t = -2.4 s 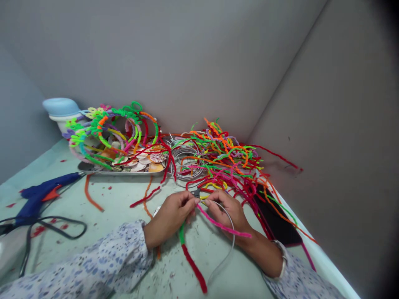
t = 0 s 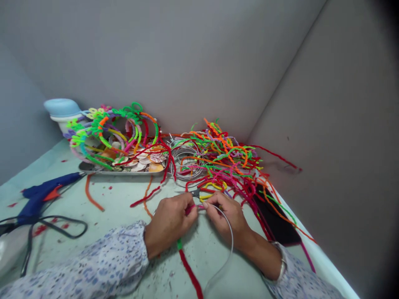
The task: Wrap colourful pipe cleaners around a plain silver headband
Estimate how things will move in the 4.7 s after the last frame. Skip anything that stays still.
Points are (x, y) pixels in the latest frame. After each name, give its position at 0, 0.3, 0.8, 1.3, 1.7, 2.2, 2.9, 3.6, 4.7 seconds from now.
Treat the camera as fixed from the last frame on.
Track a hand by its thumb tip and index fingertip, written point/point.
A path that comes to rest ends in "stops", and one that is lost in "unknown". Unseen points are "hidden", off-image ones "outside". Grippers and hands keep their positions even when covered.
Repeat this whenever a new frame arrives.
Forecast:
silver headband partly wrapped in red and green: (212, 206) (211, 202) (211, 202) (211, 203) (211, 202) (211, 201) stops
pink pipe cleaner: (199, 208) (195, 203) (196, 202) (203, 196) (207, 176) (204, 175) (203, 173) (207, 181) (207, 182)
left hand: (195, 208)/(191, 215) (200, 203)/(194, 210) (199, 195)/(202, 209) (200, 199)/(200, 208) (200, 198)/(199, 207) (199, 200)/(200, 205) (200, 200)/(200, 203) (201, 202)/(201, 203) (197, 202)/(198, 200)

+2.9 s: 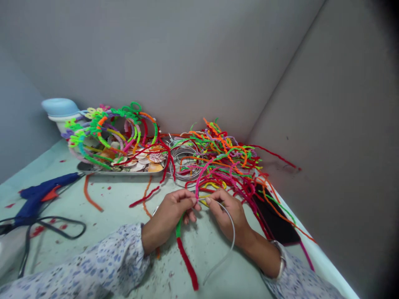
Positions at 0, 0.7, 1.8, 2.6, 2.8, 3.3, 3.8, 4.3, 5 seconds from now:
pink pipe cleaner: (202, 173) (206, 181) (207, 182) (206, 185) (207, 192) (219, 216) (218, 219) (204, 214) (203, 212)

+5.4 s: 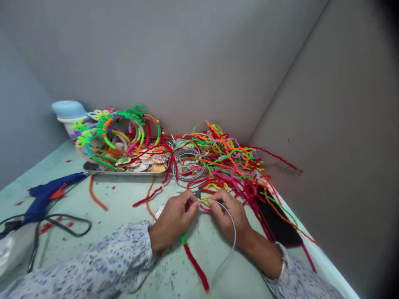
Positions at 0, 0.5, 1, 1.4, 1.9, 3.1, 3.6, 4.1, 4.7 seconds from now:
silver headband partly wrapped in red and green: (213, 201) (219, 189) (224, 187) (220, 188) (211, 195) (212, 196) (213, 196) (213, 198) (212, 200)
pink pipe cleaner: (206, 210) (207, 191) (211, 181) (208, 188) (203, 200) (201, 203) (199, 203) stops
left hand: (200, 202)/(198, 209) (196, 191)/(196, 202) (196, 190)/(196, 192) (195, 191)/(196, 194) (197, 193)/(195, 202) (196, 203)/(193, 210) (197, 203)/(193, 211) (194, 207)/(191, 214) (195, 207)/(192, 214)
right hand: (211, 201)/(211, 204) (218, 191)/(218, 192) (224, 186)/(223, 186) (221, 189)/(219, 188) (211, 197)/(209, 197) (208, 195)/(206, 197) (208, 195)/(206, 197) (207, 199)/(205, 202) (206, 200)/(206, 204)

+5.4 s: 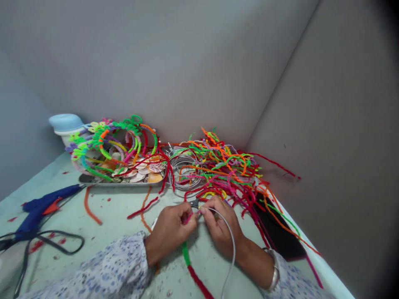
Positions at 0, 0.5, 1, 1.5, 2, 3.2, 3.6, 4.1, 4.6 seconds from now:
pink pipe cleaner: (191, 217) (195, 215) (194, 214) (199, 198) (199, 193) (195, 185) (193, 184) stops
left hand: (195, 215)/(188, 224) (198, 205)/(196, 223) (197, 208)/(200, 220) (195, 206)/(197, 215) (194, 206)/(192, 213) (195, 206)/(194, 212) (196, 207)/(195, 212) (196, 206)/(196, 209) (195, 205)/(193, 213)

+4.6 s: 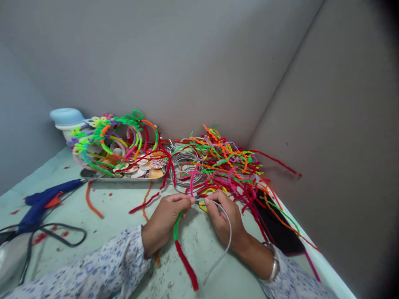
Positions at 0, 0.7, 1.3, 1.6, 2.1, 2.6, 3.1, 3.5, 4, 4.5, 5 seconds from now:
pink pipe cleaner: (193, 179) (193, 179) (192, 180) (189, 182) (191, 180) (203, 190) (205, 203) (202, 196) (204, 200) (212, 210) (213, 217)

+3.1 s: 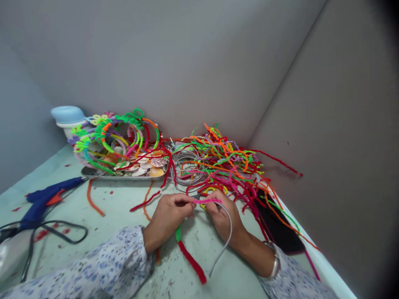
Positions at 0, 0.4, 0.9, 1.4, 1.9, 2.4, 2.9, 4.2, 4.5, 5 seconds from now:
pink pipe cleaner: (206, 202) (203, 195) (205, 199) (213, 209) (214, 216) (214, 218) (212, 221) (202, 214) (202, 214) (196, 210)
left hand: (194, 205)/(198, 204) (194, 197)/(197, 204) (196, 199)/(195, 209) (197, 200)/(196, 211) (199, 202)/(196, 211) (200, 202)/(195, 210) (199, 205)/(196, 214) (197, 207)/(195, 215) (198, 209)/(197, 213) (195, 209)/(193, 214)

